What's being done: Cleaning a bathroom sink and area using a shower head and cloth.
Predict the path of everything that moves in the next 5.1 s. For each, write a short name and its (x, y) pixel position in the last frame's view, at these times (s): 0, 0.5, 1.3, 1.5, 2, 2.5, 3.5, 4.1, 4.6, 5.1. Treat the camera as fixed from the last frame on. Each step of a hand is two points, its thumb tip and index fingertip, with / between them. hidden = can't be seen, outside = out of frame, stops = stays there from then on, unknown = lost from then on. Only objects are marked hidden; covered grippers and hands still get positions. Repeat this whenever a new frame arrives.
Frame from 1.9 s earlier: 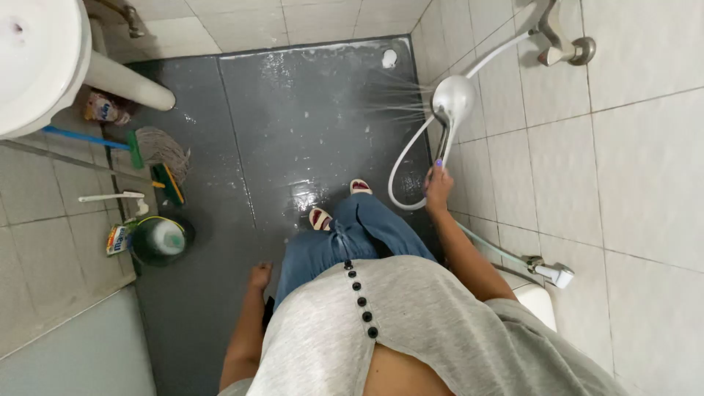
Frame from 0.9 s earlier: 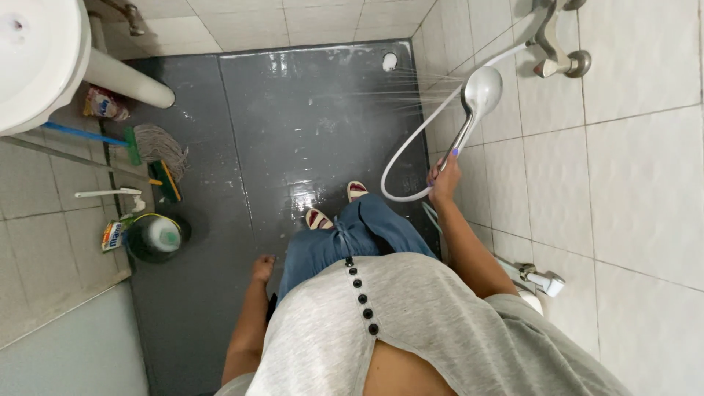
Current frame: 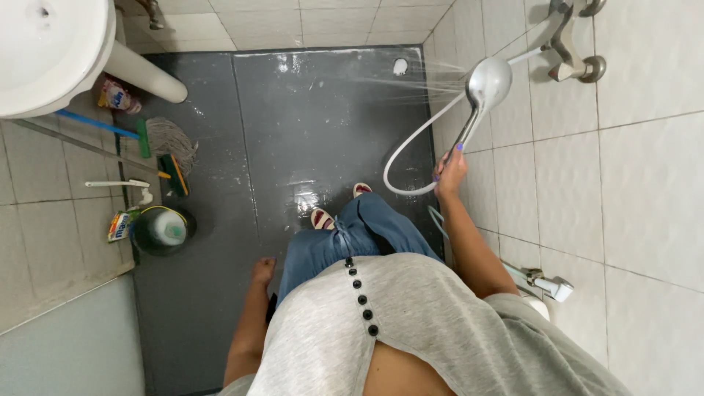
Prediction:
chrome handheld shower head: (483, 99) (460, 106) (465, 99) (464, 100) (469, 94) (518, 78) (591, 7) outside (572, 42) (530, 52)
left hand: (277, 254)/(274, 255) (277, 254)/(274, 255) (276, 257)/(272, 259) (276, 258)/(271, 260) (277, 254)/(274, 256) (275, 256)/(273, 257) (278, 212)/(271, 216) (288, 150)/(283, 156) (290, 101)/(280, 107) (283, 27)/(276, 31)
right hand: (463, 144)/(447, 157) (447, 153)/(436, 166) (449, 147)/(436, 159) (448, 148)/(434, 160) (450, 143)/(434, 154) (482, 124)/(458, 135) (533, 70)/(509, 79) (520, 29)/(514, 43) (509, 66)/(505, 78) (473, 55)/(466, 66)

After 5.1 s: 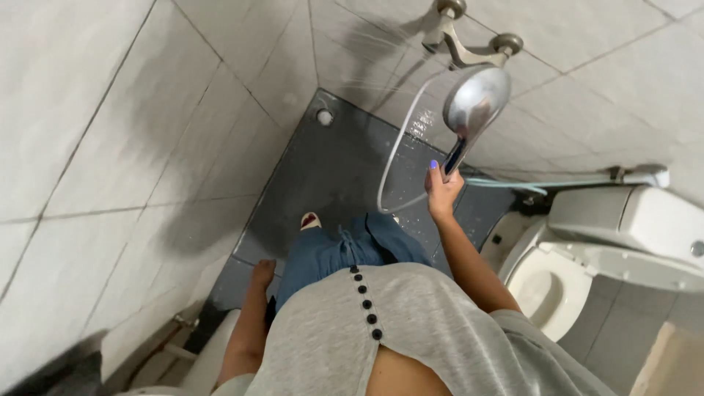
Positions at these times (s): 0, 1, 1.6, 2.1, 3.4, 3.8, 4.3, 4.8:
chrome handheld shower head: (471, 119) (553, 373) outside outside outside outside outside (515, 390)
left hand: (277, 256)/(272, 258) (310, 244)/(301, 243) (333, 259)/(326, 255) (338, 264)/(332, 258) (353, 252)/(346, 246) stops
right hand: (433, 162)/(438, 174) (503, 354)/(490, 361) outside (483, 391)/(469, 394) outside (484, 388)/(471, 388) (488, 382)/(479, 384) (478, 383)/(469, 390)

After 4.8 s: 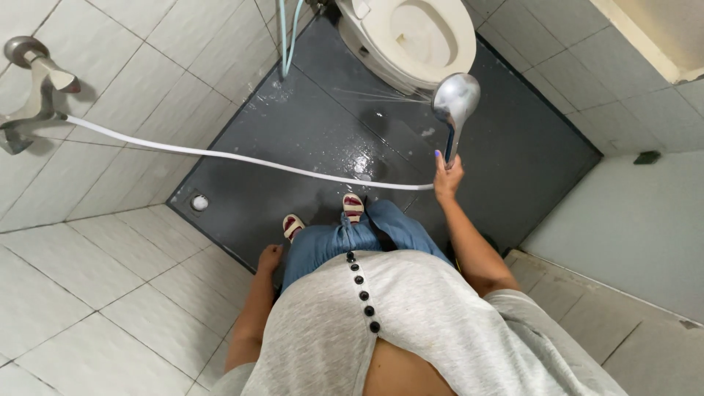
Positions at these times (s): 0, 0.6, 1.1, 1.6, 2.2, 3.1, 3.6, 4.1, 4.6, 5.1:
chrome handheld shower head: (455, 113) (526, 172) (479, 149) (443, 130) (442, 124) (468, 98) (452, 105) (452, 119) (450, 119) (458, 124)
right hand: (437, 151)/(444, 162) (481, 189)/(477, 200) (452, 181)/(451, 193) (429, 172)/(435, 183) (422, 167)/(427, 178) (439, 140)/(441, 152) (432, 148)/(435, 161) (431, 161)/(434, 174) (428, 161)/(430, 174) (435, 162)/(437, 175)

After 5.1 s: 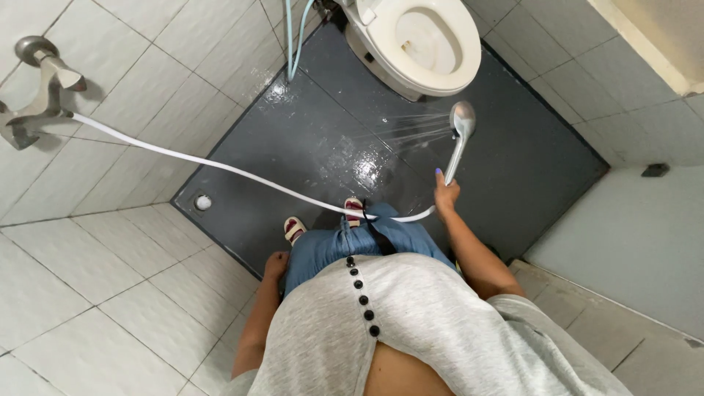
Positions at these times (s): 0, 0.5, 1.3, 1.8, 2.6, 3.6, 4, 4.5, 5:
chrome handheld shower head: (462, 131) (456, 120) (498, 105) (491, 101) (414, 97) (334, 139) (381, 142) (422, 132) (416, 153)
left hand: (290, 247)/(287, 250) (290, 246)/(286, 249) (290, 243)/(287, 247) (290, 245)/(287, 249) (375, 179)/(366, 151) (336, 174)/(335, 164) (278, 222)/(284, 223) (256, 248)/(253, 253) (238, 231)/(234, 232)
right hand: (438, 168)/(440, 181) (429, 159)/(432, 173) (459, 142)/(457, 155) (453, 141)/(453, 154) (400, 148)/(410, 161) (351, 187)/(355, 188) (379, 186)/(385, 187) (394, 174)/(399, 189) (381, 191)/(386, 204)

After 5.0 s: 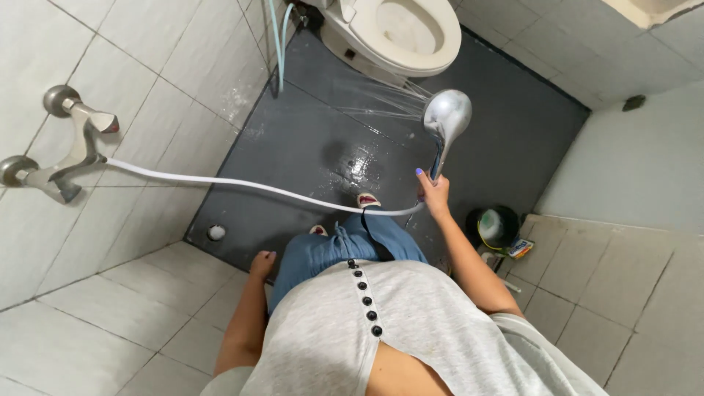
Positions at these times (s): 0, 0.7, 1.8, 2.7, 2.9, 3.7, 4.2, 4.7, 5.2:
chrome handheld shower head: (445, 128) (503, 182) (479, 173) (452, 177) (427, 171) stops
left hand: (278, 246)/(272, 249) (263, 250)/(258, 251) (266, 264)/(261, 265) (274, 274)/(268, 274) (273, 272)/(268, 271) stops
right hand: (419, 171)/(425, 182) (454, 205)/(451, 217) (445, 203)/(447, 216) (428, 211)/(432, 222) (408, 210)/(414, 222) (405, 209)/(410, 220) stops

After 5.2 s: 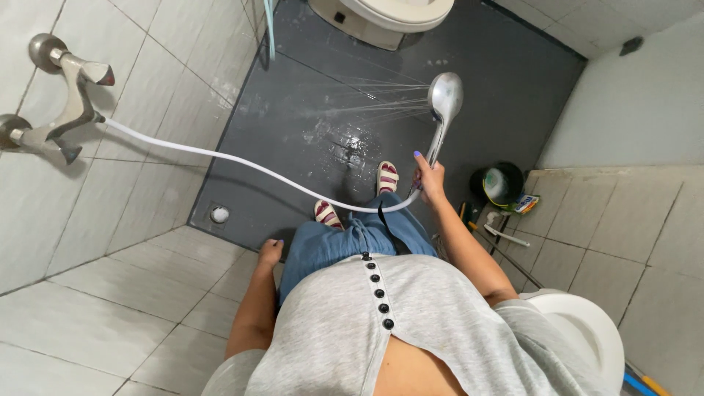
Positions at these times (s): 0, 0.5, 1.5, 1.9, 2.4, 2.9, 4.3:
chrome handheld shower head: (444, 110) (483, 75) (480, 80) (480, 107) (564, 137) (494, 122) (473, 108)
left hand: (284, 236)/(280, 240) (280, 232)/(276, 235) (280, 234)/(274, 237) (281, 235)/(275, 238) (279, 232)/(273, 234) (280, 232)/(275, 237) (301, 216)/(299, 224)
right hand: (416, 153)/(421, 166) (438, 118)/(438, 134) (439, 124)/(441, 138) (443, 145)/(446, 158) (507, 152)/(502, 162) (453, 153)/(452, 167) (445, 141)/(445, 156)

